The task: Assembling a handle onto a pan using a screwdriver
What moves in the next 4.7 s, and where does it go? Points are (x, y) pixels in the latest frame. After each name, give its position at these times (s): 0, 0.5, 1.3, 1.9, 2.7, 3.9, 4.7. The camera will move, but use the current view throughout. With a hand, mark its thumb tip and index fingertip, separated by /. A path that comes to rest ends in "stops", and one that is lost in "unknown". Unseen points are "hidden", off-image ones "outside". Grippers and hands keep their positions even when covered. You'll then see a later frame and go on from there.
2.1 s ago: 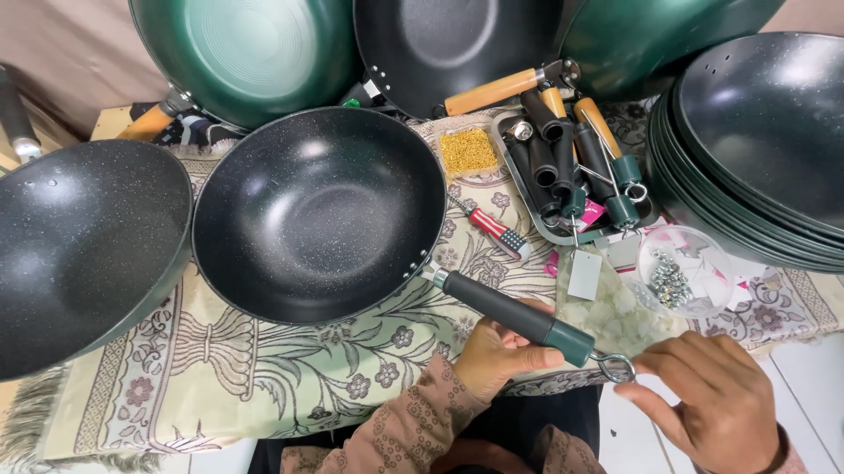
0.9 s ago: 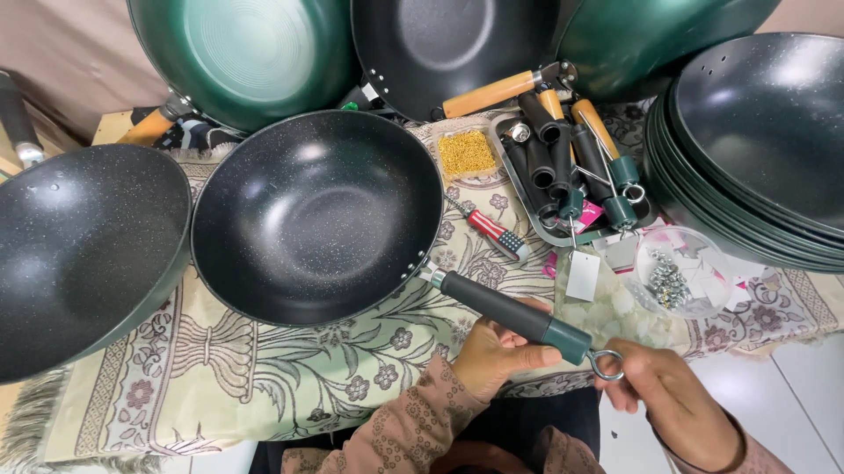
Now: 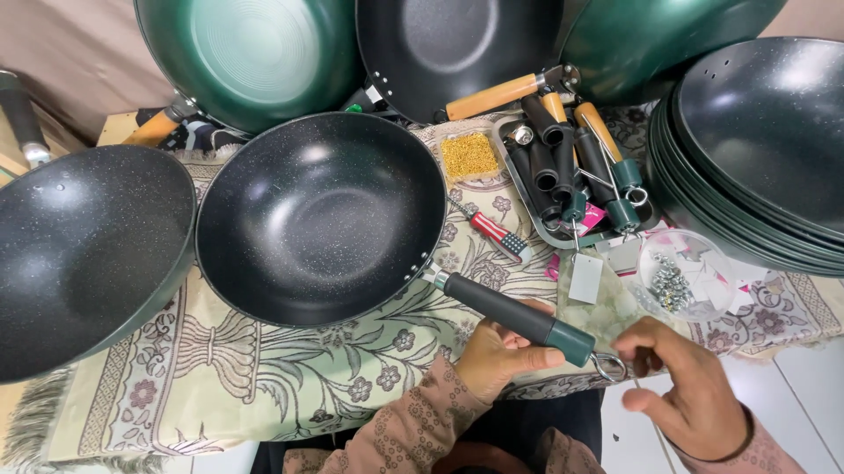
right hand: (619, 398)/(617, 350) (624, 340)/(610, 388) (614, 371)/(595, 360) (587, 406)/(621, 358) (598, 365)/(613, 367) (600, 378)/(609, 347) (611, 339)/(598, 397)

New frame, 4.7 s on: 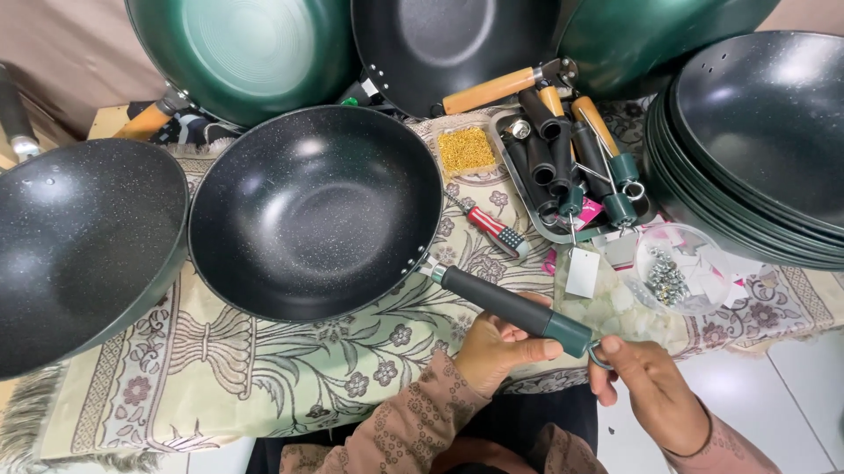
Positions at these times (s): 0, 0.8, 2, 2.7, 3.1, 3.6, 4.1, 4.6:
right hand: (610, 337)/(597, 395) (601, 352)/(610, 361) (624, 339)/(595, 388) (612, 340)/(598, 375) (587, 381)/(611, 342) (589, 350)/(600, 342) (609, 322)/(604, 394) (589, 368)/(618, 329)

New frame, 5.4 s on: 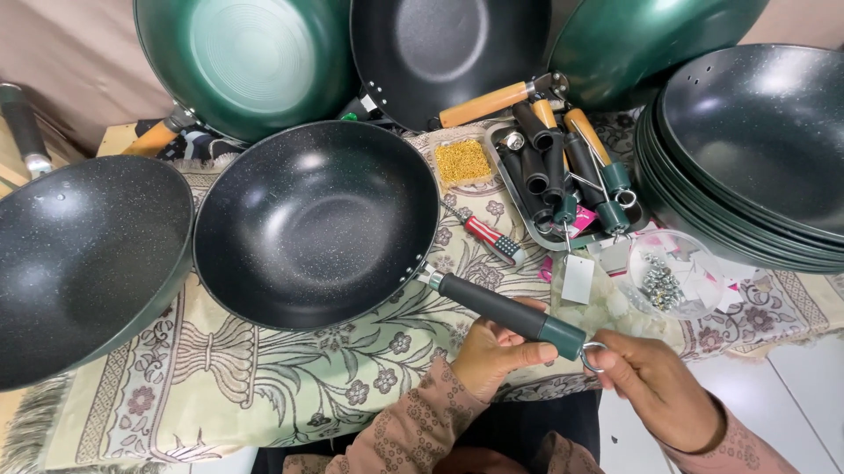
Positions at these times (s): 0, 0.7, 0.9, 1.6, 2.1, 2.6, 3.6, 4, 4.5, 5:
right hand: (601, 351)/(596, 379) (583, 360)/(598, 348) (603, 340)/(593, 396) (580, 375)/(607, 334) (597, 333)/(588, 398) (599, 331)/(602, 398) (571, 370)/(598, 343) (580, 358)/(594, 358) (605, 347)/(588, 399) (596, 355)/(604, 392)

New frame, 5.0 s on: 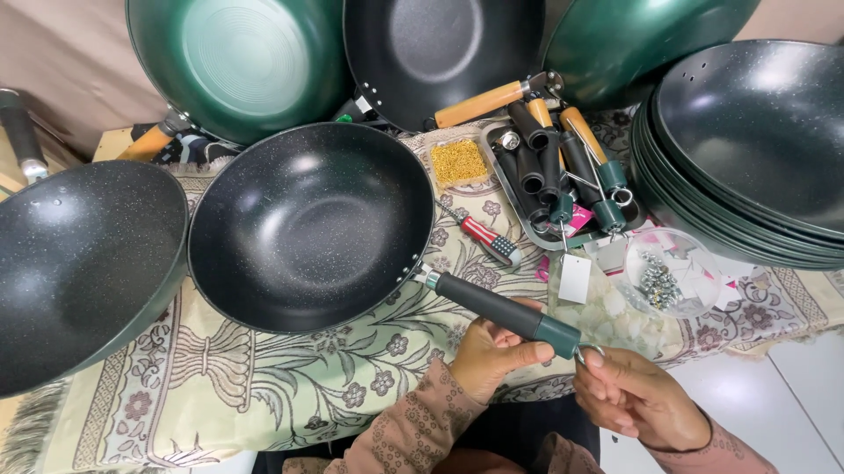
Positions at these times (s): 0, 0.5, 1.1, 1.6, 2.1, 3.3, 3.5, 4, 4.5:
left hand: (543, 356)/(538, 310) (540, 351)/(536, 306) (517, 345)/(522, 309) (510, 342)/(513, 316) (513, 360)/(515, 321) (465, 344)/(462, 331) (464, 341)/(462, 330) (468, 332)/(466, 321) (516, 340)/(514, 300)
right hand: (595, 356)/(604, 394) (590, 354)/(589, 391) (525, 254)/(520, 233) (521, 249)/(521, 247) (520, 254)/(523, 239) (528, 318)/(521, 304) (536, 330)/(526, 321) (522, 328)/(524, 318) (531, 339)/(525, 325)

